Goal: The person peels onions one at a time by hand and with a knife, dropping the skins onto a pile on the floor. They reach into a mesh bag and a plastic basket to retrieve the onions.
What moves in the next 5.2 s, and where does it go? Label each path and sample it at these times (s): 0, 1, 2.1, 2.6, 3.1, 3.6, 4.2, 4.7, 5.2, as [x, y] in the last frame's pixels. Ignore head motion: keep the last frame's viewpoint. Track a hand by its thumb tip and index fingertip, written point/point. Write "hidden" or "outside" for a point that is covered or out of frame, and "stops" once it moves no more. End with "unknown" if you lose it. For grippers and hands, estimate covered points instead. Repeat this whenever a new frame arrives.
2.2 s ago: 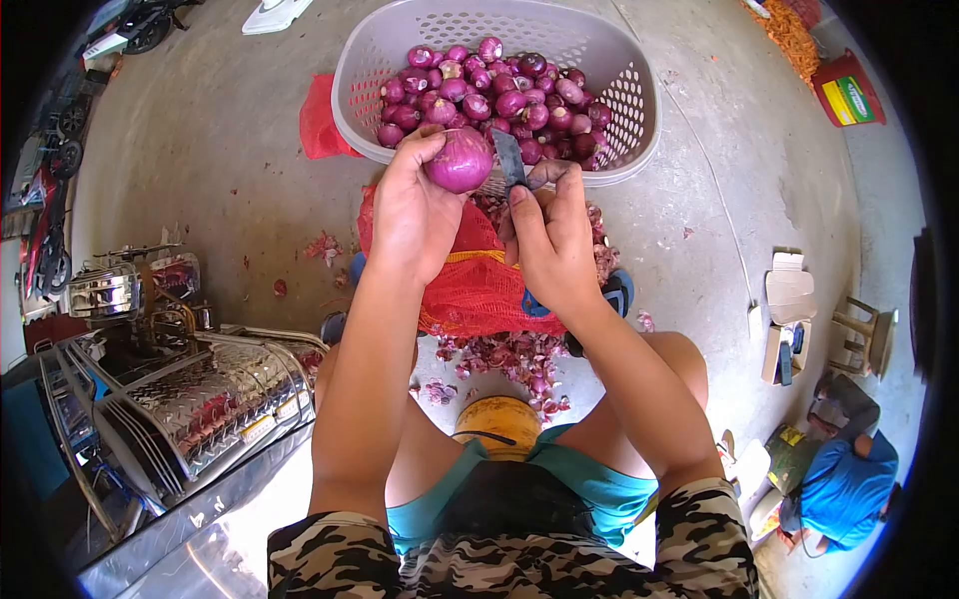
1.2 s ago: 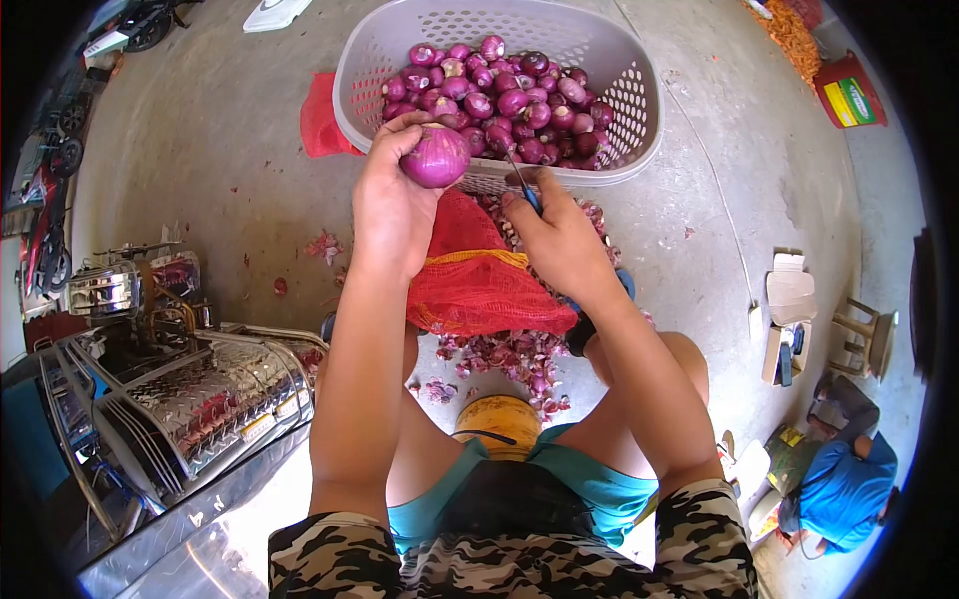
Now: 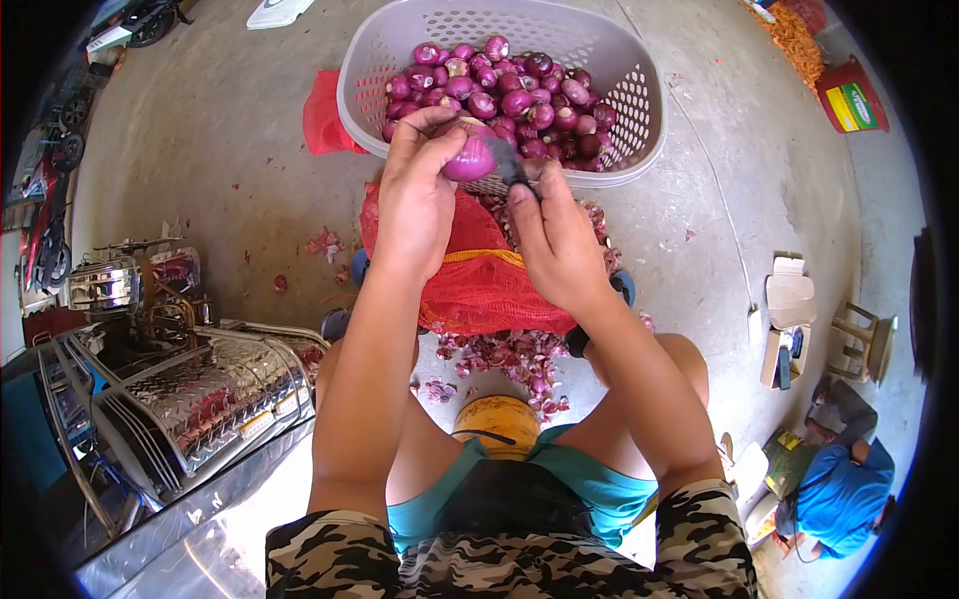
blue-handled knife: [512, 172] [525, 212] [472, 215] [441, 250] [435, 261] [438, 260] [474, 231] [529, 166] [559, 181]
red mesh bag with yellow band: [472, 270] [472, 270] [412, 238] [387, 238] [390, 237] [400, 238] [394, 266] [477, 302] [477, 302]
large glossy purple onion: [468, 150] [483, 86] hidden hidden hidden hidden hidden hidden hidden
purple onion: hidden hidden hidden hidden hidden hidden hidden [448, 165] [512, 171]
left hand: [448, 128]/[448, 110] [406, 109]/[403, 102] [470, 217]/[472, 207] [440, 217]/[437, 200] [436, 209]/[429, 189] [437, 209]/[430, 186] [441, 242]/[444, 202] [435, 171]/[436, 122] [499, 181]/[493, 153]
right hand: [516, 191]/[523, 177] [508, 239]/[531, 201] [453, 254]/[440, 203] [447, 273]/[449, 240] [447, 282]/[451, 253] [452, 288]/[457, 257] [482, 254]/[488, 216] [519, 193]/[530, 166] [519, 204]/[547, 184]

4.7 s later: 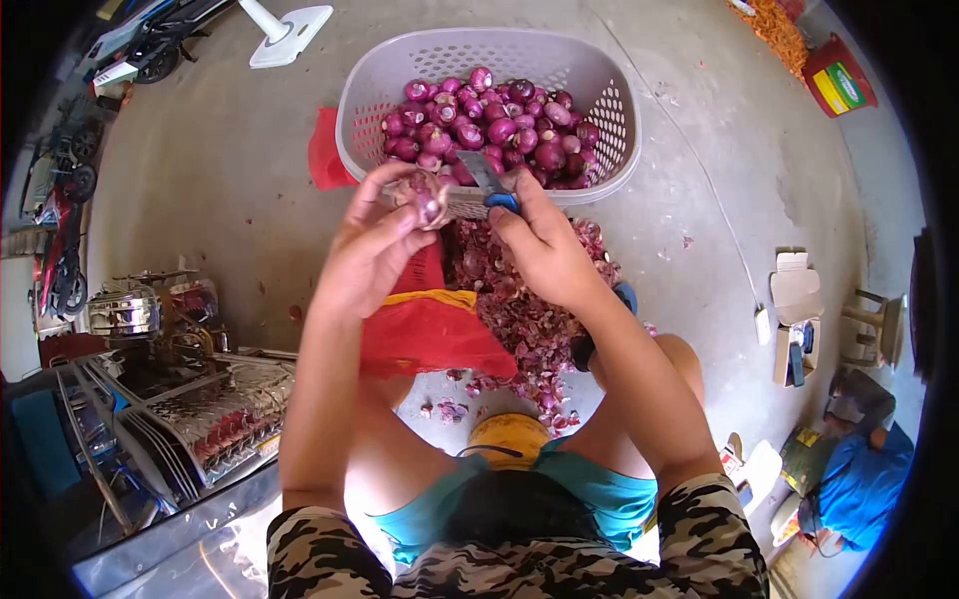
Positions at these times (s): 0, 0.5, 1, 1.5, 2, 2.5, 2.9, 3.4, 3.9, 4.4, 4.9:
blue-handled knife: [496, 192] [523, 202] [498, 183] [525, 192] [538, 187] [526, 179] [509, 177] [517, 220] [527, 226] [529, 224] [511, 185]
purple onion: [421, 198] [478, 198] [471, 178] [462, 171] [476, 191] [485, 185] [481, 190] [485, 188] [489, 185] [453, 168] [439, 168]
left hand: [408, 204]/[410, 162] [466, 207]/[462, 183] [475, 201]/[444, 171] [450, 177]/[438, 141] [506, 225]/[459, 164] [502, 217]/[472, 159] [491, 218]/[474, 169] [496, 211]/[482, 172] [506, 215]/[482, 150] [432, 168]/[450, 136] [452, 187]/[427, 139]
right hand: [486, 216]/[499, 191] [486, 225]/[515, 206] [494, 199]/[499, 221] [535, 193]/[538, 209] [510, 204]/[524, 203] [497, 189]/[523, 205] [497, 192]/[510, 220] [507, 179]/[506, 232] [514, 179]/[510, 237] [517, 203]/[510, 224] [515, 198]/[525, 198]

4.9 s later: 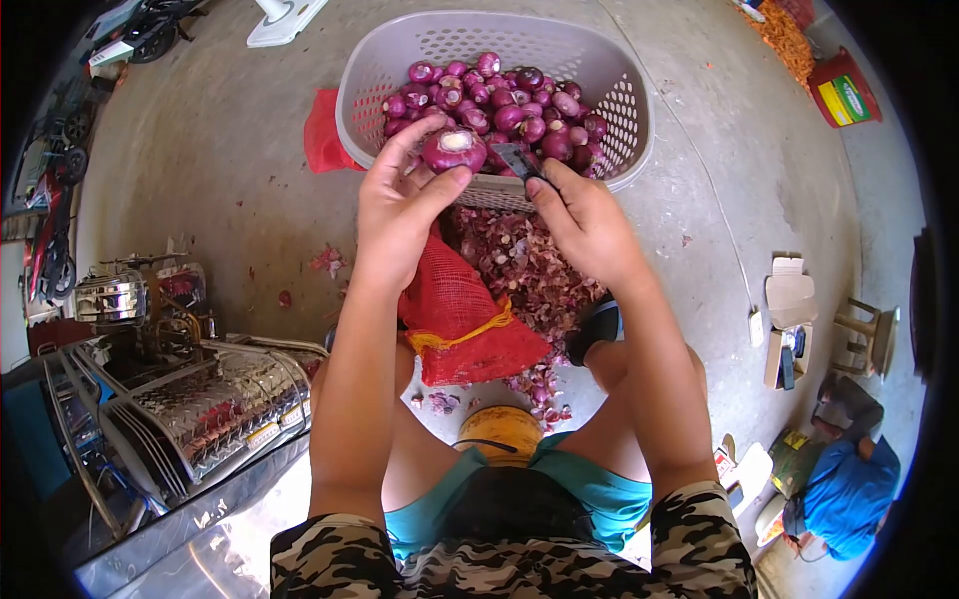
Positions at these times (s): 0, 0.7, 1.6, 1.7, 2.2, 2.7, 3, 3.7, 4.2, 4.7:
blue-handled knife: [529, 174] [509, 176] [515, 178] [522, 173] [515, 174] [524, 166] [514, 176] [508, 183] [521, 176] [496, 199]
purple onion: [454, 151] [455, 151] [438, 142] [449, 144] [462, 150] [474, 157] [457, 151] [443, 151] [462, 159] [456, 139]
left hand: [467, 172]/[442, 119] [466, 161]/[441, 126] [423, 144]/[422, 122] [445, 152]/[428, 122] [482, 169]/[447, 130] [496, 182]/[461, 146] [479, 174]/[448, 137] [426, 161]/[431, 113] [447, 162]/[454, 121] [432, 145]/[442, 113]
right hand: [533, 189]/[542, 189] [508, 199]/[522, 198] [515, 200]/[527, 200] [520, 191]/[531, 191] [515, 194]/[527, 193] [519, 189]/[531, 184] [516, 199]/[529, 200] [515, 204]/[527, 203] [526, 194]/[538, 199] [499, 216]/[507, 221]

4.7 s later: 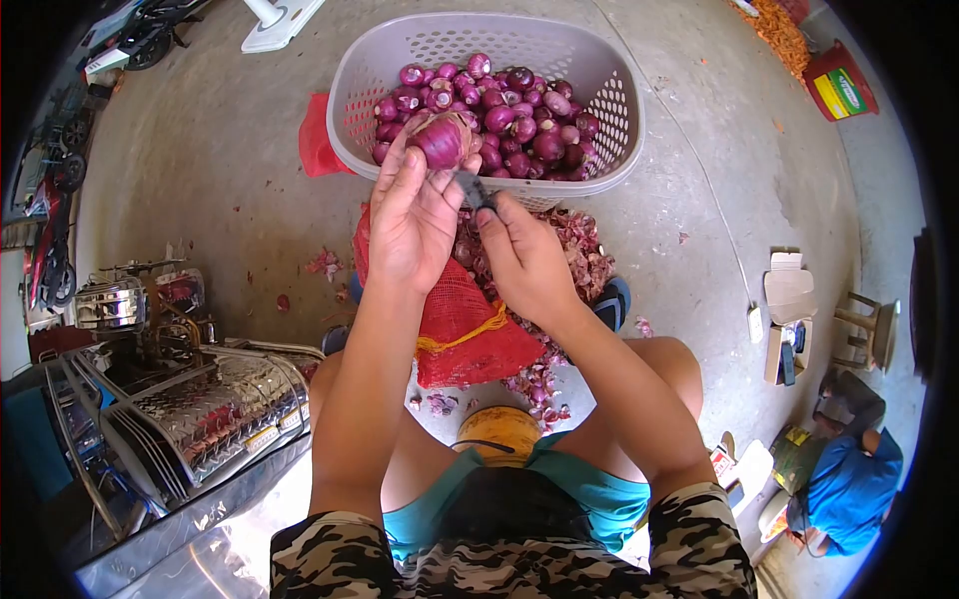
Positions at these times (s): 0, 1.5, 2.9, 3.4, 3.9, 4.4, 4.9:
blue-handled knife: [481, 201] [502, 178] [527, 185] [526, 193] [524, 190] [527, 188] [519, 190]
purple onion: [439, 142] [454, 165] [452, 160] [458, 170] [447, 168] [486, 185] [486, 191]
left hand: [414, 149]/[425, 117] [462, 187]/[464, 171] [450, 181]/[424, 135] [470, 197]/[442, 142] [442, 171]/[437, 137] [468, 178]/[479, 157] [459, 175]/[479, 161]
right hand: [484, 217]/[493, 222] [504, 197]/[508, 192] [489, 201]/[514, 169] [492, 207]/[506, 202] [503, 212]/[524, 195] [485, 213]/[503, 166] [490, 219]/[502, 157]

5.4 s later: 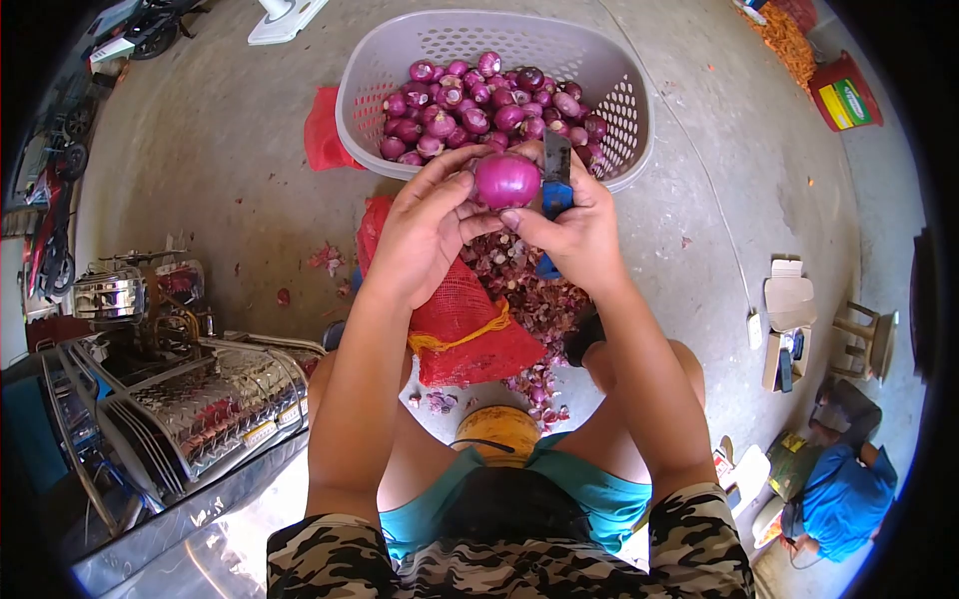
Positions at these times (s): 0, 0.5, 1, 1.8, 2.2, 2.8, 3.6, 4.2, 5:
blue-handled knife: [556, 184] [556, 188] [558, 186] [593, 187] [525, 193] [490, 252] [487, 216] [473, 233] [433, 285]
red mesh bag with yellow band: [453, 307] [453, 307] [453, 307] [453, 307] [434, 286] [432, 281] [402, 241] [408, 246] [381, 263]
purple onion: [506, 181] [507, 182] [512, 180] [551, 107] hidden hidden hidden hidden hidden
left hand: [463, 171]/[485, 148] [475, 191]/[474, 150] [480, 187]/[470, 148] [494, 316]/[477, 258] [472, 353]/[473, 331] [452, 320]/[442, 309] [445, 271]/[448, 268] [452, 242]/[453, 218] [429, 245]/[423, 218]
right hand: [503, 215]/[516, 157] [500, 220]/[512, 156] [510, 216]/[520, 159] [590, 129]/[576, 144] [501, 213]/[514, 206] [491, 278]/[502, 243] [464, 243]/[453, 235] [442, 257]/[435, 242] [429, 315]/[433, 289]

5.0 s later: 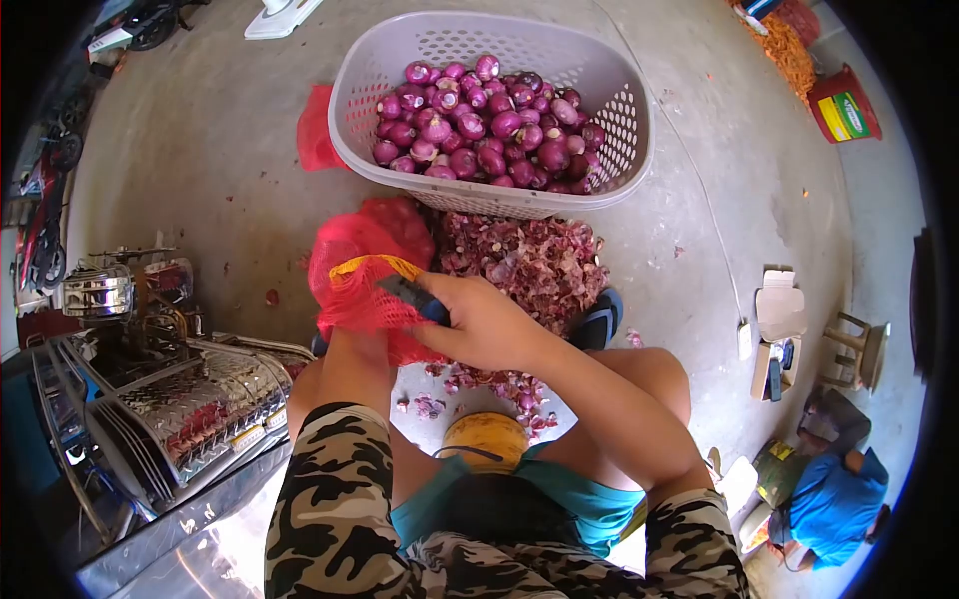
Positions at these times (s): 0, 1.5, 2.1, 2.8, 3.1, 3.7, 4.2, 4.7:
blue-handled knife: [424, 302] [530, 202] [517, 206] [510, 182] [538, 180] [535, 223] [530, 220] [526, 217]
red mesh bag with yellow band: [372, 277] [463, 334] stops
pale dusty-skinned red onion: hidden [459, 203] [475, 203] [487, 193] [495, 197] [479, 208] [448, 181] [476, 190]
left hand: [420, 254]/[414, 226] [419, 175]/[475, 170] [440, 178]/[488, 171] [461, 182]/[481, 149] [506, 207]/[485, 150] [449, 185]/[474, 173] [413, 160]/[444, 144] [454, 170]/[488, 168]
right hand: [419, 333]/[424, 306] [502, 222]/[500, 214] [486, 219]/[518, 220] [512, 198]/[508, 233] [529, 191]/[547, 195] [502, 216]/[543, 218] [514, 244]/[540, 227] [514, 230]/[533, 222]

